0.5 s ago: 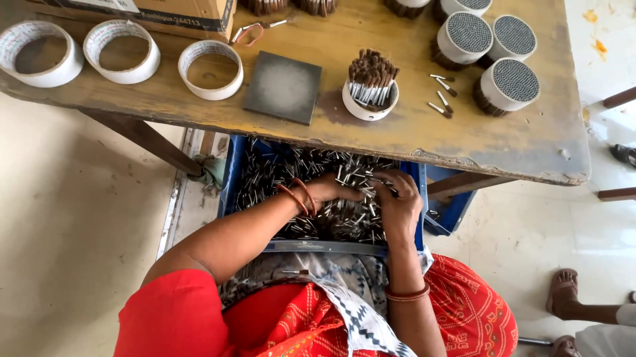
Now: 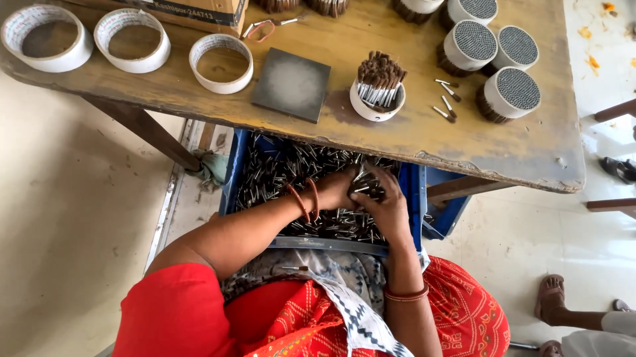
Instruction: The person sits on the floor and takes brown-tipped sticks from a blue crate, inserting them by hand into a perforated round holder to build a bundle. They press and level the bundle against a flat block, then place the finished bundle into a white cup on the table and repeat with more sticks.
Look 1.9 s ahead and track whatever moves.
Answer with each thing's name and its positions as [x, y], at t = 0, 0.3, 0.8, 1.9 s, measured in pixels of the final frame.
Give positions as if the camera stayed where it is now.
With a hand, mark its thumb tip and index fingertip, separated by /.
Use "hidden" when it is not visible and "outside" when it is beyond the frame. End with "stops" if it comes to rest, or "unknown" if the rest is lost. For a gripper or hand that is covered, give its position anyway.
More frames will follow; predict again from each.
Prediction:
left hand: [358, 205]/[357, 174] [367, 178]/[370, 181] [362, 205]/[365, 178] [363, 172]/[367, 174]
right hand: [360, 191]/[376, 163] [381, 182]/[381, 172] [360, 191]/[358, 181] [351, 193]/[357, 173]

